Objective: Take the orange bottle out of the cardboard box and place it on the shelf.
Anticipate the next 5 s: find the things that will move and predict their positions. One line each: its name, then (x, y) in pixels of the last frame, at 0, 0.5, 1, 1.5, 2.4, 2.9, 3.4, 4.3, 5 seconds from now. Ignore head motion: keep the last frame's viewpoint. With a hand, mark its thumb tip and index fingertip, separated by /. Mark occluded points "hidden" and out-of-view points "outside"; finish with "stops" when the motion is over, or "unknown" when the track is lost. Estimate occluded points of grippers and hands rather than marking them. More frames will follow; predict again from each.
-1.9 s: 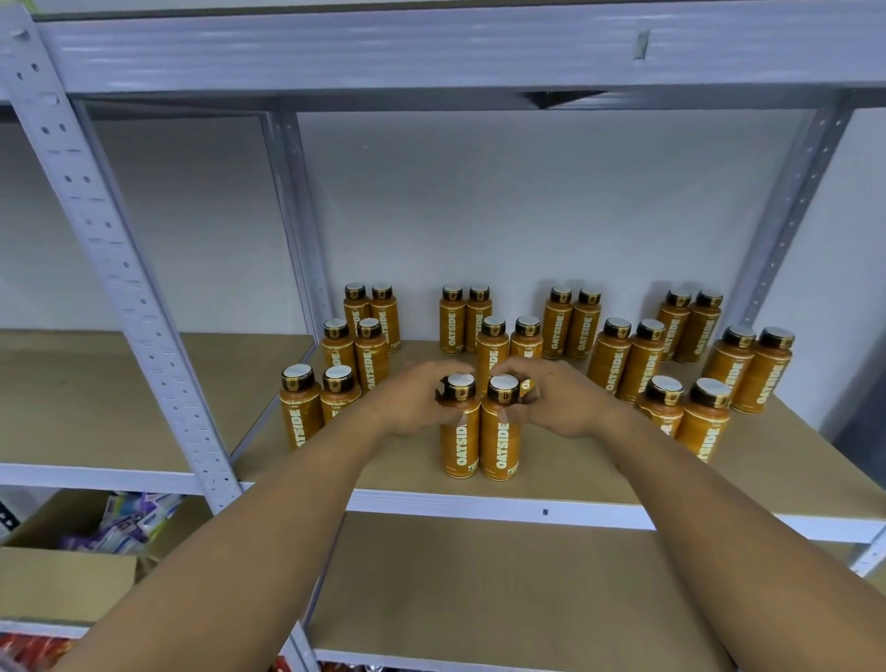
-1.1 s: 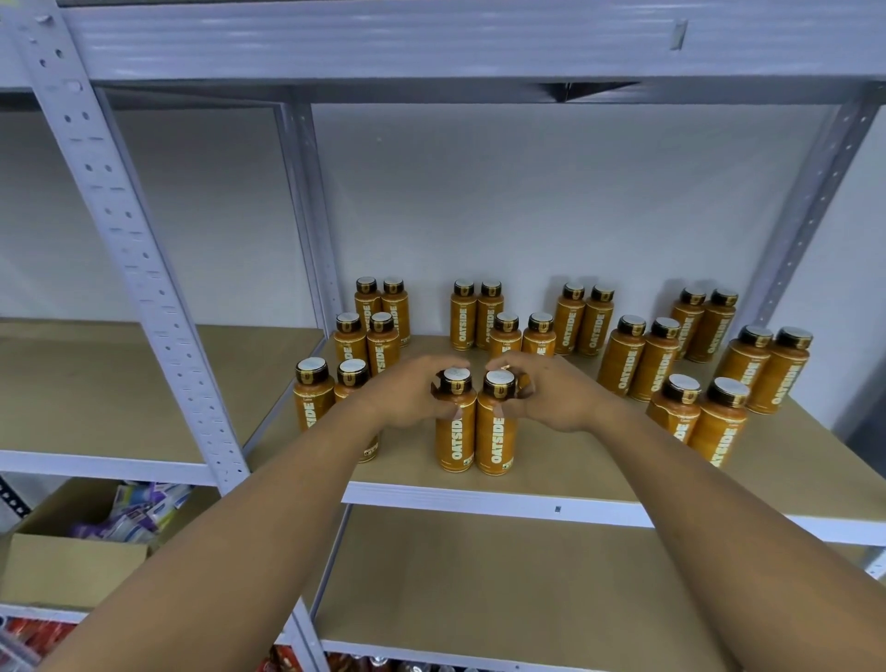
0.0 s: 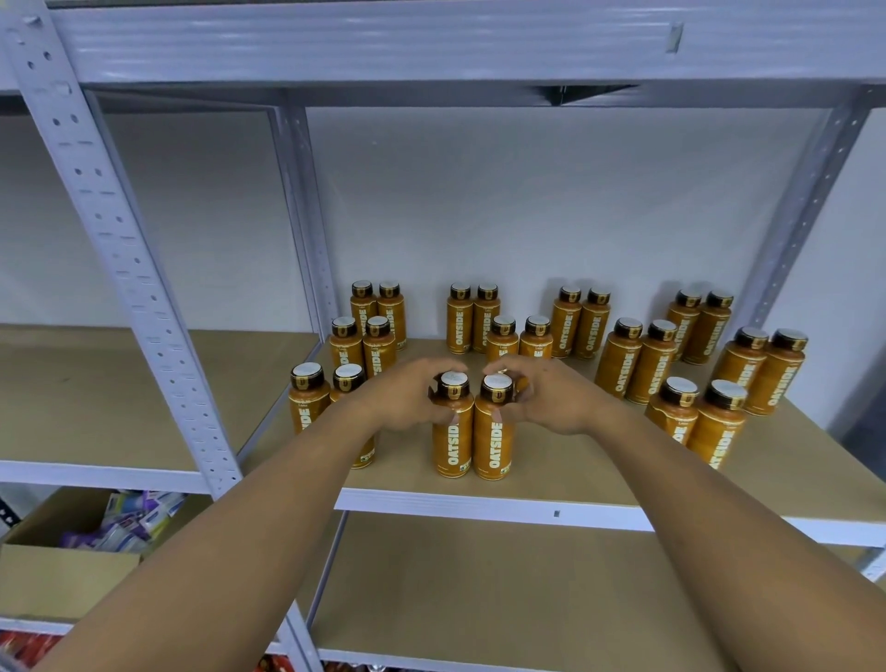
orange Oatside bottle: (501, 338) (501, 338) (501, 338) (505, 348) (496, 350) (476, 354) (462, 352) stops
orange Oatside bottle: (536, 338) (536, 338) (536, 338) (538, 339) (528, 345) (508, 348) (495, 347) stops
left hand: (458, 416)/(469, 366) (466, 411)/(472, 366) (490, 324)/(489, 299) (510, 339)/(510, 311) (500, 339)/(501, 316) (480, 342)/(486, 320) (466, 344)/(473, 322) stops
right hand: (492, 414)/(480, 373) (490, 410)/(481, 365) (530, 323)/(527, 302) (531, 341)/(528, 313) (523, 342)/(518, 317) (504, 345)/(500, 319) (491, 346)/(487, 321) stops

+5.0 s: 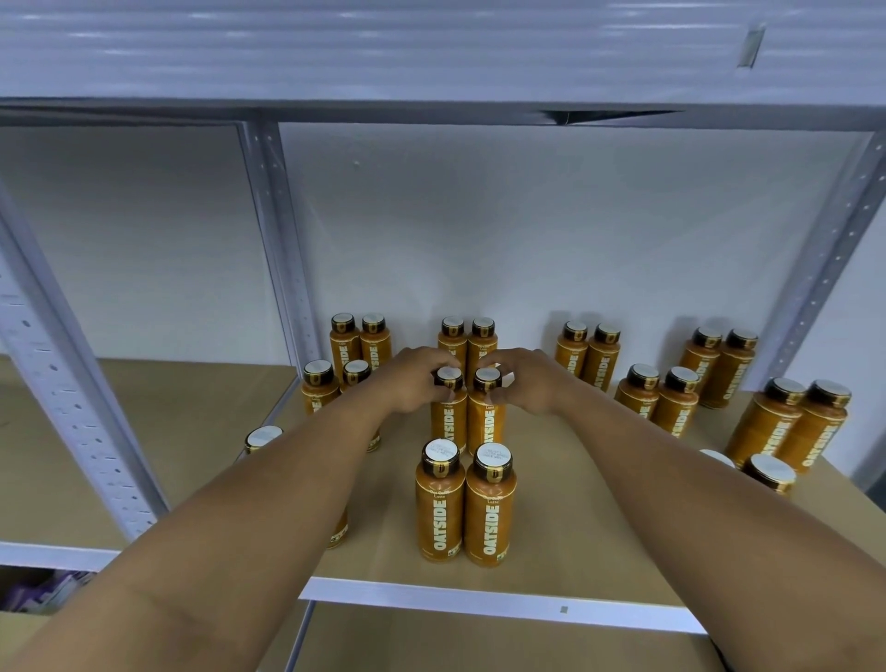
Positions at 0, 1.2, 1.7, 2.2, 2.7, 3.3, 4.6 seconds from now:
orange Oatside bottle: (717, 459) (717, 459) (717, 459) (692, 517) (681, 519) (634, 519) (630, 518)
orange Oatside bottle: (768, 474) (768, 474) (768, 474) (760, 526) (744, 526) (690, 525) (682, 522)
left hand: (456, 393)/(461, 364) (492, 369)/(492, 333) (696, 436)/(682, 390) (732, 505)/(729, 458) (714, 507)/(713, 449) (661, 505)/(665, 445) (661, 508)/(661, 444)
right hand: (483, 396)/(477, 363) (532, 376)/(530, 347) (717, 436)/(699, 403) (766, 509)/(740, 460) (755, 512)/(726, 457) (696, 506)/(673, 449) (695, 507)/(669, 447)

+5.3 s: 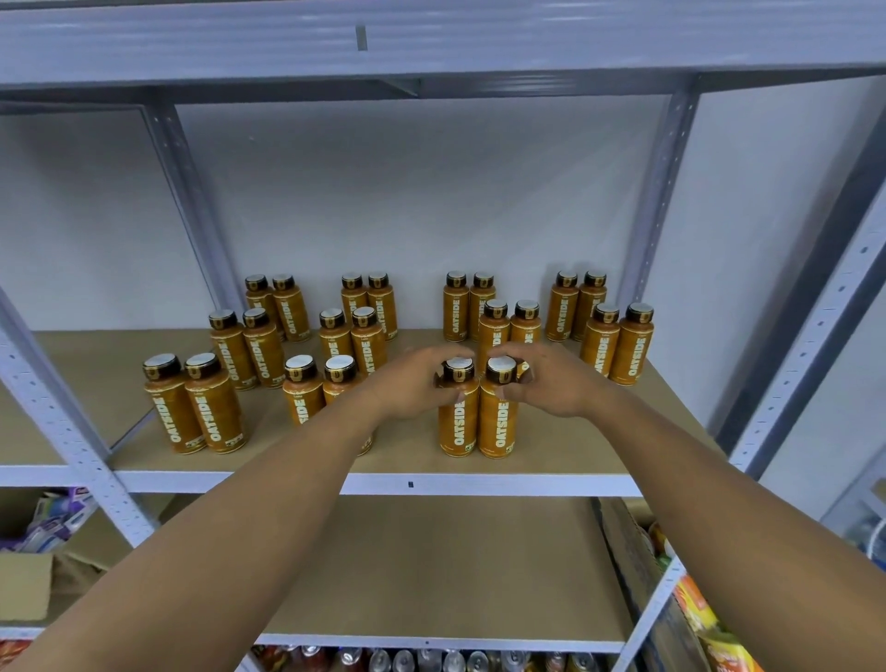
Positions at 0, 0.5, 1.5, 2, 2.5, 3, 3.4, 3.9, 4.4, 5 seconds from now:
orange Oatside bottle: (493, 328) (493, 328) (493, 341) (474, 345) (454, 342) stops
orange Oatside bottle: (525, 323) (525, 323) (522, 339) (506, 343) (486, 343) stops
left hand: (463, 392)/(474, 348) (483, 316)/(484, 278) (496, 331)/(501, 297) (478, 336)/(482, 301) (458, 338)/(460, 303) stops
right hand: (495, 390)/(485, 351) (522, 310)/(528, 289) (523, 326)/(519, 295) (503, 329)/(501, 298) (483, 330)/(481, 299) stops

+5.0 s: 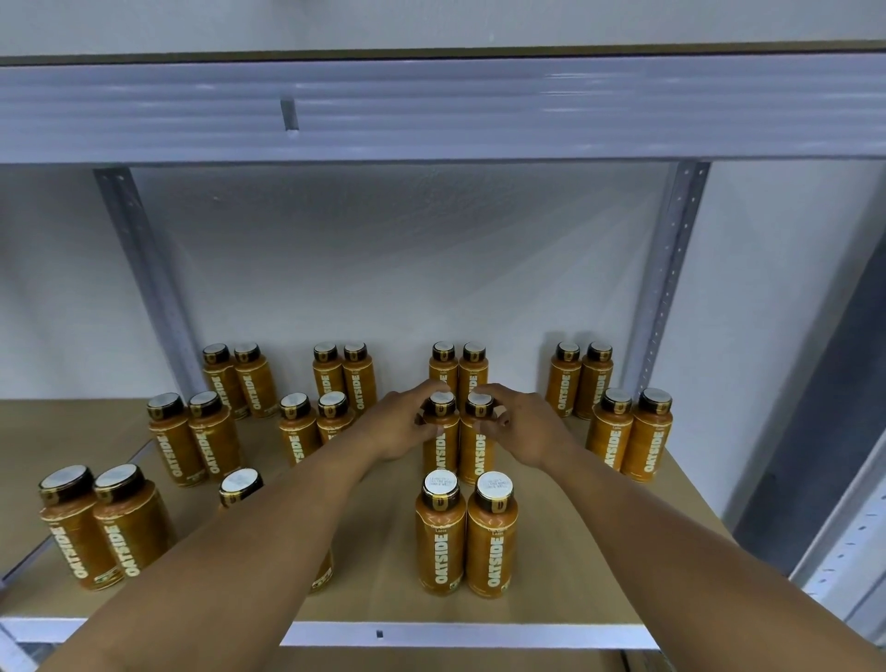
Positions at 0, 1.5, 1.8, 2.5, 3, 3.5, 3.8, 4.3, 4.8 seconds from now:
orange Oatside bottle: (440, 435) (440, 412) stops
orange Oatside bottle: (476, 438) (473, 408) stops
orange Oatside bottle: (609, 428) (609, 428) (617, 434) (612, 438) (605, 449) stops
orange Oatside bottle: (648, 434) (648, 434) (652, 437) (648, 438) (644, 450) stops
left hand: (442, 428)/(450, 384) (602, 396)/(606, 355) (617, 420)/(624, 374) (610, 430)/(619, 396) (603, 441)/(611, 404) (603, 446)/(611, 409) (600, 445)/(608, 406) (599, 445)/(609, 406) (601, 445)/(606, 395)
right hand: (474, 421)/(474, 383) (658, 397)/(666, 363) (654, 408)/(664, 374) (647, 410)/(651, 387) (640, 420)/(643, 396) (639, 422)/(638, 396) (639, 421)/(639, 396) (640, 424)/(641, 397) (638, 429)/(643, 395)

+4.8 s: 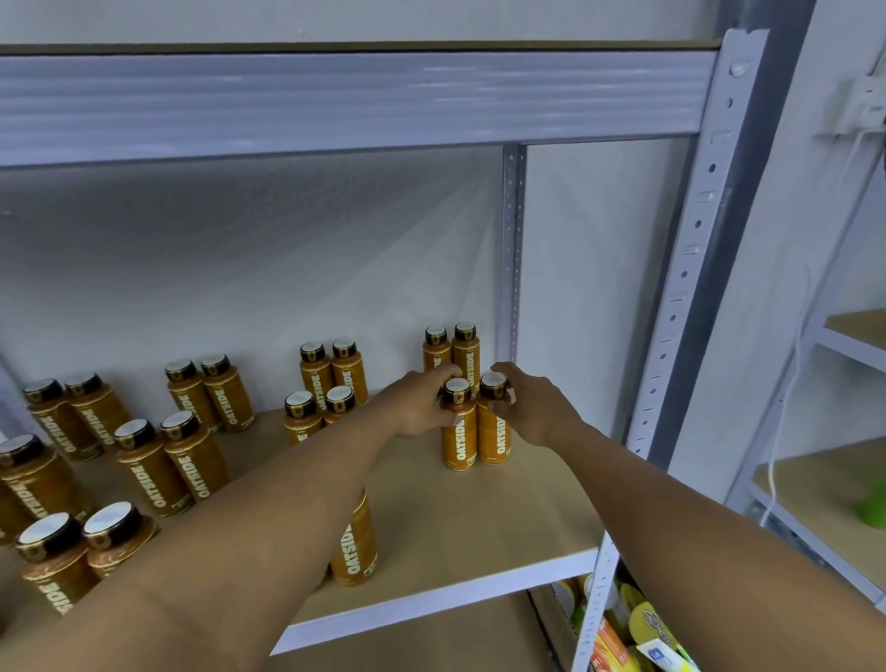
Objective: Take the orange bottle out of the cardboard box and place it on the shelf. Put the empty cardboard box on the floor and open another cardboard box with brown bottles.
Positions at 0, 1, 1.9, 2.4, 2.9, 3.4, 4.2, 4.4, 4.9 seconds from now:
orange Oatside bottle: (458, 425) (411, 460) hidden hidden hidden hidden hidden hidden hidden
orange Oatside bottle: (494, 420) (448, 447) hidden hidden hidden hidden hidden hidden hidden
left hand: (457, 419)/(461, 371) (318, 482)/(324, 426) outside outside outside outside outside unknown
right hand: (487, 398)/(493, 366) (388, 494)/(408, 453) outside outside outside outside outside outside unknown

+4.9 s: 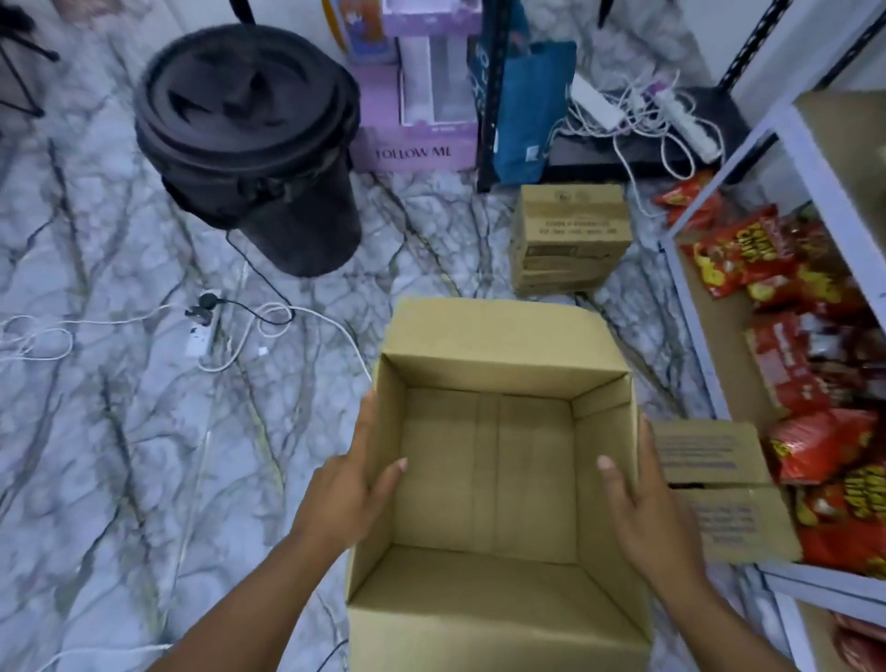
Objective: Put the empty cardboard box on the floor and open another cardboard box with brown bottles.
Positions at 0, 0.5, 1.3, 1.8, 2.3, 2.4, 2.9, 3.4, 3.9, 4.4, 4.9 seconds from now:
empty open cardboard box: (491, 482) (468, 360) (458, 319) (466, 307) stops
printed cardboard box of brown bottles: (720, 488) (720, 488) (720, 488) (720, 488) (720, 488) (720, 488) (720, 488) (767, 490) (813, 481) (788, 463) (770, 471)
left hand: (401, 461)/(361, 392) (403, 344)/(372, 297) (408, 308)/(385, 273) (460, 311)/(445, 300) (633, 367)/(638, 349) (668, 392)/(677, 372) (746, 469)/(769, 456) (749, 470)/(770, 456) (771, 463)/(812, 453) (706, 425)/(755, 384) (698, 403)/(730, 375)
right hand: (605, 459)/(649, 411) (539, 326)/(565, 293) (506, 293)/(523, 269) (537, 308)/(540, 307) (670, 419)/(684, 422) (698, 448)/(713, 454) (769, 528)/(792, 539) (769, 513)/(808, 520) (792, 507)/(833, 511) (757, 524)/(834, 563) (735, 579)/(814, 614)

